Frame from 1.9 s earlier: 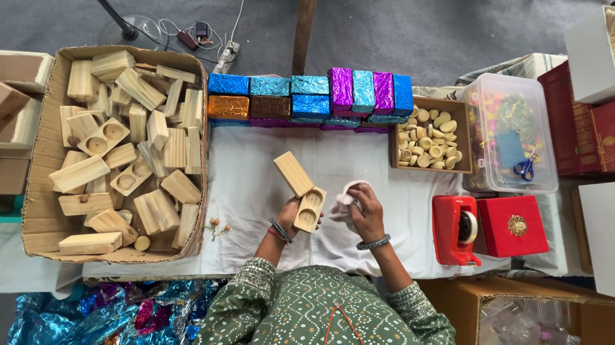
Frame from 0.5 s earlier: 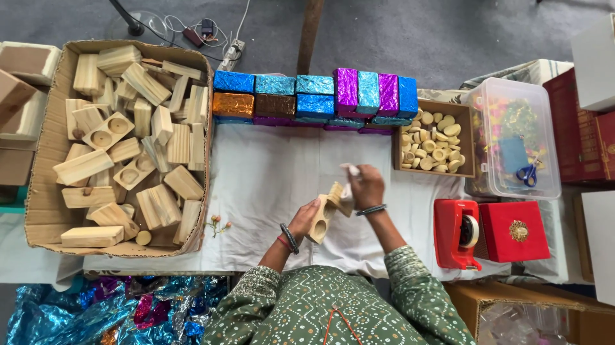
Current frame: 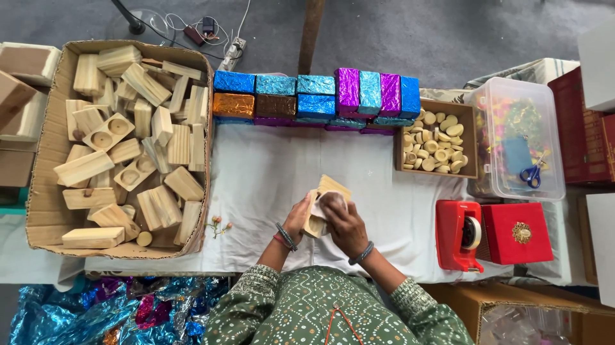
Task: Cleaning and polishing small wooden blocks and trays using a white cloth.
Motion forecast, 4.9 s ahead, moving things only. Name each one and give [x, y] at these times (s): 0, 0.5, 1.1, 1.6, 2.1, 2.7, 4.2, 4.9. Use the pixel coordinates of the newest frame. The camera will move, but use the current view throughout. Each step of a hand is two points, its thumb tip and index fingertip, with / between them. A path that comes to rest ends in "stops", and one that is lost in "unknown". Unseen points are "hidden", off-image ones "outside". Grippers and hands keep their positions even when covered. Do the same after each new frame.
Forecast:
wooden two-well box with swivel lid: [321, 203] [322, 202] [323, 202] [318, 203] [323, 191] [320, 198] [311, 195] [317, 196]
white wiping cloth: [325, 205] [325, 212] [347, 187] [329, 203] [335, 221] [327, 206] [332, 236] [354, 200]
left hand: [308, 193]/[325, 195] [317, 197]/[319, 182] [309, 195]/[326, 202] [311, 196]/[326, 202] [319, 198]/[324, 180] [313, 192]/[329, 198] [302, 188]/[315, 182] [299, 192]/[296, 188]
right hand: [326, 221]/[322, 205] [323, 218]/[322, 210] [346, 198]/[342, 186] [324, 221]/[318, 211] [332, 213]/[324, 199] [330, 221]/[325, 203] [340, 211]/[337, 199] [344, 210]/[344, 198]

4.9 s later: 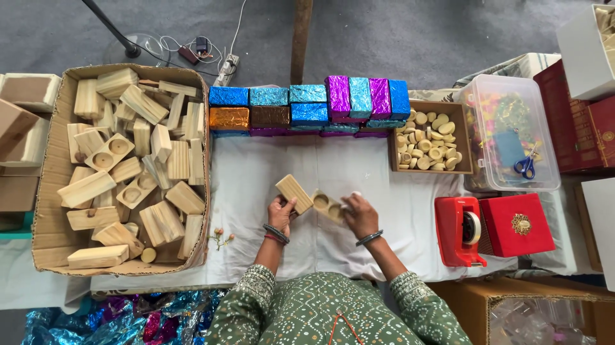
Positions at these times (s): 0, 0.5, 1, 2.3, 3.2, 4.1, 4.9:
wooden two-well box with swivel lid: [312, 201] [310, 193] [306, 189] stops
white wiping cloth: [350, 202] [371, 230] [375, 205] [389, 208] [389, 208] [369, 207] [366, 216]
small round wooden cup: hidden hidden hidden hidden [387, 178] [345, 207] [352, 216]
left hand: [296, 198]/[293, 195] [292, 199]/[288, 197] [296, 222]/[300, 226] [295, 223]/[299, 234] [337, 202]/[342, 203] [337, 205]/[346, 201] [354, 211]/[360, 212]
right hand: [342, 213]/[340, 201] [376, 222]/[381, 211] [378, 198]/[388, 181] [431, 129]/[437, 115] [388, 187]/[392, 176] [363, 216]/[372, 185] [359, 221]/[363, 207]

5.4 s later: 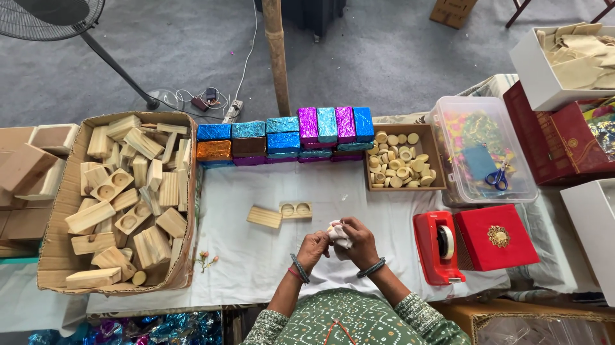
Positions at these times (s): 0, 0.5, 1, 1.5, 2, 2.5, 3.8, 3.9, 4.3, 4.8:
white wiping cloth: [337, 237] [338, 237] [334, 230] [336, 241] [337, 238] [334, 233] [339, 231] [338, 231] [341, 231] [330, 250]
small round wooden cup: [326, 234] [326, 229] [325, 224] [326, 228] [320, 217] [325, 221] [329, 223] [328, 223] [319, 221] [322, 221]
left hand: [327, 231]/[335, 240] [328, 230]/[335, 237] [318, 224]/[329, 220] [325, 230]/[328, 223] [313, 216]/[322, 218] [325, 225]/[326, 219] [327, 230]/[330, 219] [325, 227]/[331, 221] [312, 222]/[318, 212] [321, 227]/[321, 213]
right hand: [337, 240]/[335, 223] [334, 243]/[332, 224] [335, 234]/[336, 220] [336, 244]/[331, 230] [338, 244]/[333, 235] [330, 226]/[329, 214] [333, 228]/[333, 213] [331, 229]/[333, 214] [339, 226]/[344, 212] [326, 235]/[325, 225]

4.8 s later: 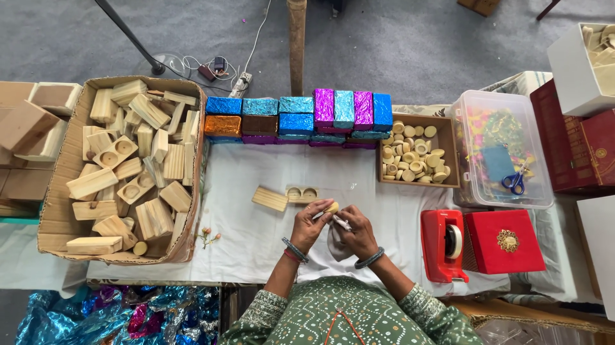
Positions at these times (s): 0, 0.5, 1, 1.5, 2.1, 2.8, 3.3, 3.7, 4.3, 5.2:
white wiping cloth: [337, 239] [339, 216] [347, 232] [342, 219] [351, 223] [346, 230] [343, 221] [339, 222] [344, 219] [351, 213]
small round wooden cup: [332, 208] [328, 206] [327, 204] [333, 208] [327, 208] [330, 205] [333, 208] [331, 207] [334, 211] [335, 223]
left hand: [330, 214]/[331, 200] [324, 207]/[329, 208] [323, 205]/[326, 203] [333, 215]/[333, 209] [323, 212]/[326, 211] [329, 212]/[328, 207] [329, 212]/[331, 210] [325, 209]/[331, 199] [331, 214]/[338, 206] [330, 214]/[336, 204]
right hand: [334, 223]/[334, 213] [338, 221]/[333, 207] [344, 220]/[336, 215] [340, 213]/[338, 198] [347, 224]/[347, 210] [345, 215]/[338, 212] [339, 211]/[339, 200] [337, 230]/[337, 213] [342, 217]/[342, 200] [344, 213]/[348, 199]

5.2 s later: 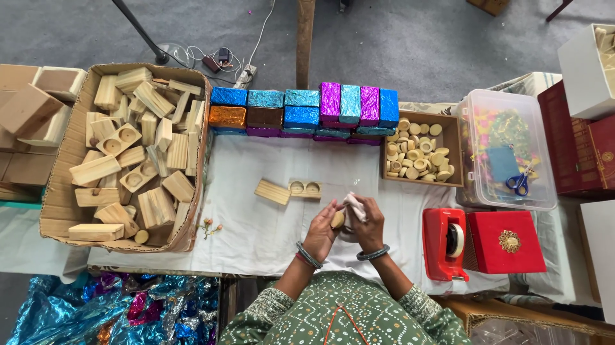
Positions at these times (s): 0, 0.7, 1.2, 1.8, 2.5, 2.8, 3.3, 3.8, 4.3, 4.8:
white wiping cloth: [354, 210] [338, 216] [339, 232] [338, 214] [342, 222] [348, 219] [352, 230] [363, 238] [362, 238] [369, 221]
small round wooden cup: [337, 219] [330, 209] [330, 206] [330, 218] [333, 216] [336, 211] [314, 207] [300, 187] stops
left hand: [333, 210]/[339, 200] [323, 207]/[335, 197] [323, 202]/[337, 192] [314, 204]/[331, 197] [334, 216]/[335, 205] [338, 220]/[338, 213] [313, 209]/[309, 205] [298, 187]/[295, 181] [298, 191]/[295, 184] [326, 217]/[329, 218]
right hand: [346, 209]/[351, 195] [338, 227]/[333, 215] [337, 220]/[334, 213] [335, 221]/[333, 203] [336, 224]/[338, 205] [338, 222]/[341, 202] [345, 223]/[349, 215] [360, 227]/[363, 222] [358, 226]/[362, 221] [367, 201]/[379, 186]

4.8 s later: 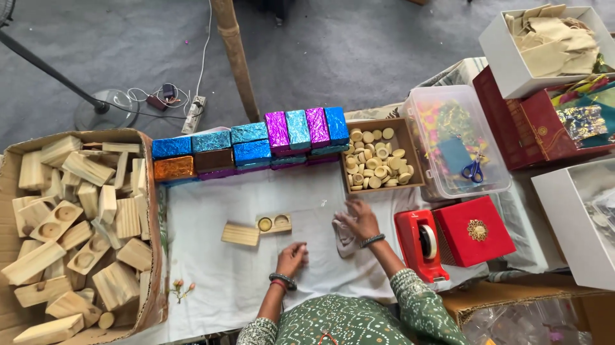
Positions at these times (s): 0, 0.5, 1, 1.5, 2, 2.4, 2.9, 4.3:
white wiping cloth: [345, 236] [349, 233] [339, 236] [332, 222] [316, 237] [317, 236] [321, 233] [327, 250]
left hand: [300, 243]/[304, 243] [300, 251]/[305, 251] [296, 231]/[312, 232] [290, 230]/[306, 225] [294, 240]/[308, 238] [310, 250]/[317, 254] [312, 249]/[318, 244] [313, 251]/[315, 233]
right hand: [337, 220]/[345, 202] [378, 173]/[389, 169] [324, 236]/[325, 223] [332, 238]/[332, 227] [317, 260]/[311, 248] [317, 258]/[310, 246] [321, 254]/[313, 241] [325, 240]/[317, 242]

